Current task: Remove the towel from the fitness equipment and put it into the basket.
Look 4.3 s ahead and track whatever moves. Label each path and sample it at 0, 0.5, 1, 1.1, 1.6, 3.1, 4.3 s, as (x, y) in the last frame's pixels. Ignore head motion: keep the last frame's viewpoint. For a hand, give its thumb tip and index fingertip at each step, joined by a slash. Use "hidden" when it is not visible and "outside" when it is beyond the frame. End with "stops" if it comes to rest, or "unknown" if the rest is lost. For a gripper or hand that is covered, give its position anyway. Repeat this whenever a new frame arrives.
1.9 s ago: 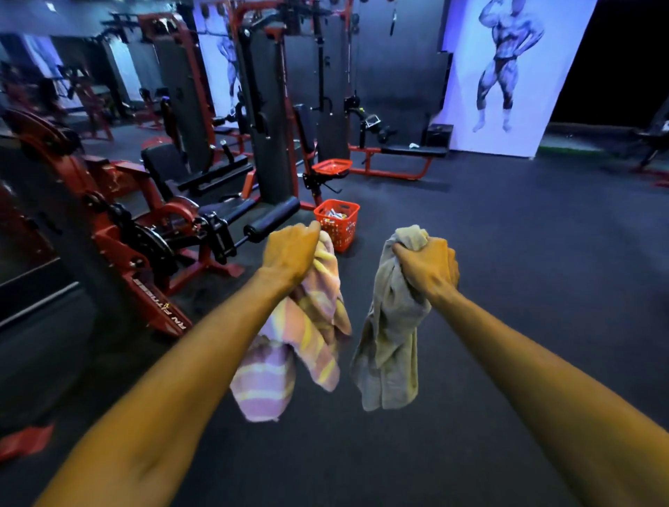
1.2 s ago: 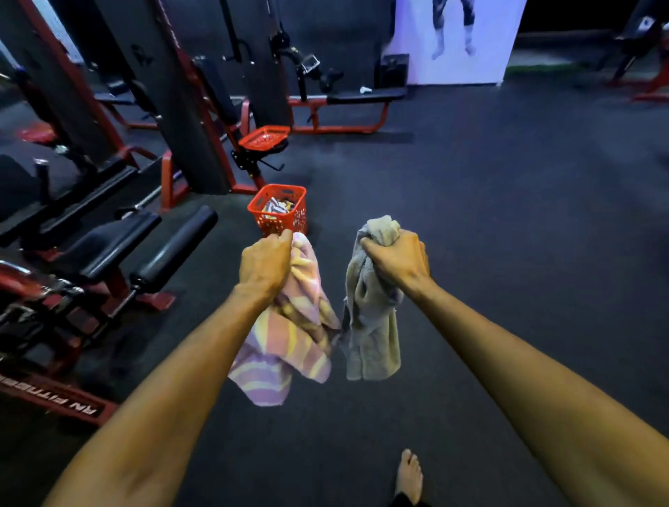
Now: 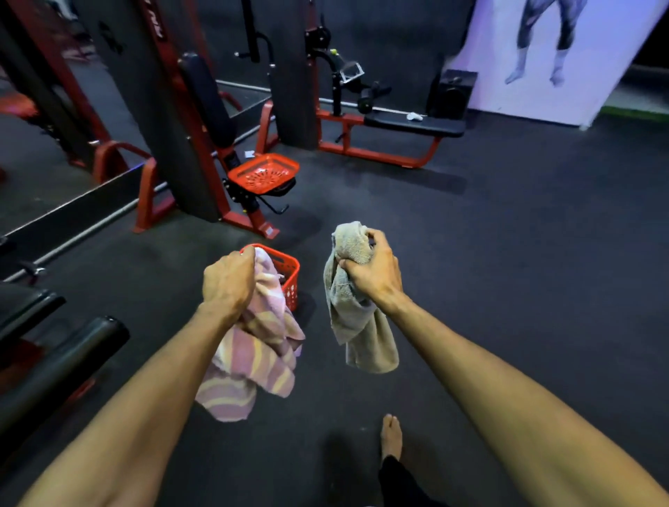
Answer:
purple striped towel: (254, 340) (265, 273) (224, 253) (216, 250) (214, 239) (249, 213) (249, 207)
grey towel: (358, 300) (315, 203) (254, 191) (246, 191) (237, 199) hidden hidden
left hand: (248, 264)/(249, 261) (239, 222)/(238, 221) (195, 216)/(194, 215) (189, 217)/(187, 216) (187, 216)/(186, 217) (227, 207)/(231, 214) (247, 211)/(249, 208)
right hand: (341, 258)/(359, 229) (306, 181)/(314, 162) (244, 173)/(248, 158) (238, 176)/(242, 162) (235, 191)/(238, 181) (235, 200)/(238, 206) (251, 201)/(247, 202)

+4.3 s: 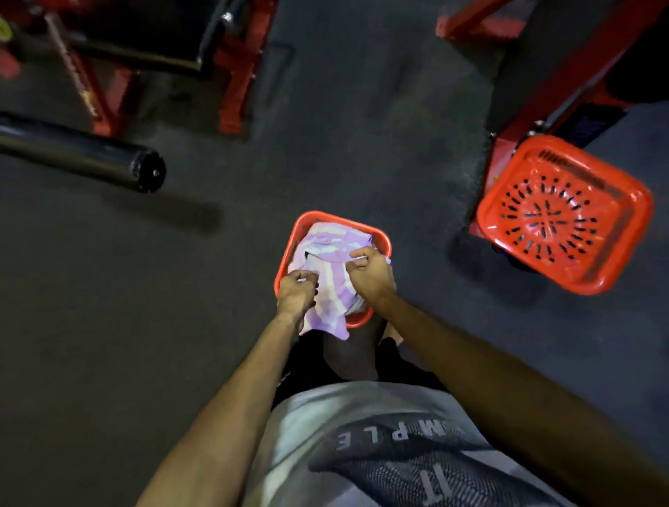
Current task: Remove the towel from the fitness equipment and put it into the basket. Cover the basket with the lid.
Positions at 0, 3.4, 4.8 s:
purple striped towel: (329, 272) (333, 260) (316, 269)
left hand: (315, 275)/(319, 278) (346, 301)/(343, 296) outside
right hand: (351, 268)/(349, 261) (354, 282)/(348, 274) outside/(485, 466)

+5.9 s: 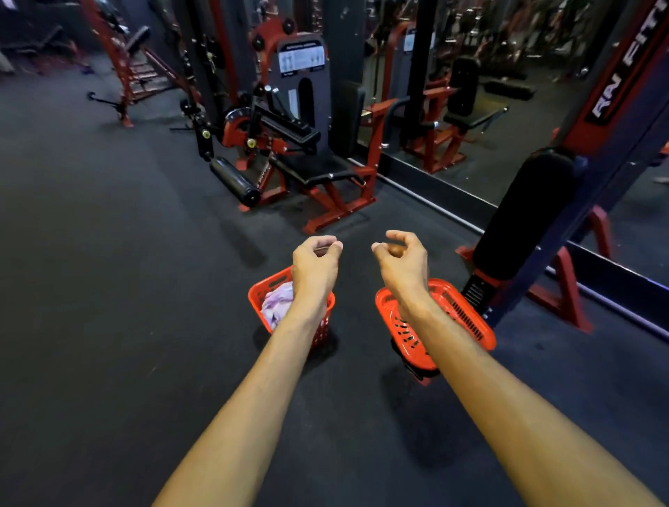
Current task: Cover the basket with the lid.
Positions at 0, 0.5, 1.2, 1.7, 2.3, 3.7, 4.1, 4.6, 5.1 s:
red perforated basket lid: (435, 324) (435, 324) (435, 324) (423, 322) (414, 327) (365, 321) (331, 326) (316, 312) (306, 313)
left hand: (339, 243)/(341, 242) (386, 236)/(385, 232) (426, 293)/(427, 293) (455, 349)/(439, 331) (452, 355)/(448, 341) (386, 312)/(378, 309) (350, 309)/(345, 300) (328, 291)/(327, 288) (284, 317)/(284, 335)
right hand: (379, 244)/(389, 234) (411, 236)/(418, 227) (446, 303)/(449, 294) (464, 343)/(454, 328) (475, 346)/(464, 342) (404, 315)/(392, 291) (381, 312)/(381, 320) (358, 275)/(368, 279) (338, 268)/(345, 264)

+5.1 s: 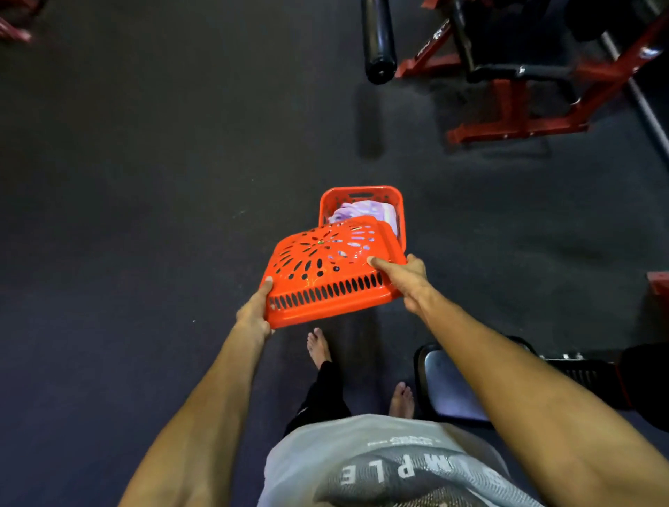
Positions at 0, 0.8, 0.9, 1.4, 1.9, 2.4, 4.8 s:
red perforated basket lid: (332, 270) (331, 200) (338, 198) (355, 181) (363, 199) (360, 209) hidden
left hand: (278, 278)/(277, 291) (297, 198)/(287, 213) (304, 199)/(294, 214) (332, 194)/(318, 200) (344, 206)/(326, 213) (343, 219)/(329, 222) unknown
right hand: (370, 260)/(388, 257) (353, 194)/(393, 208) (359, 191)/(398, 204) (377, 186)/(400, 186) (384, 211)/(401, 206) (382, 221)/(394, 212) unknown

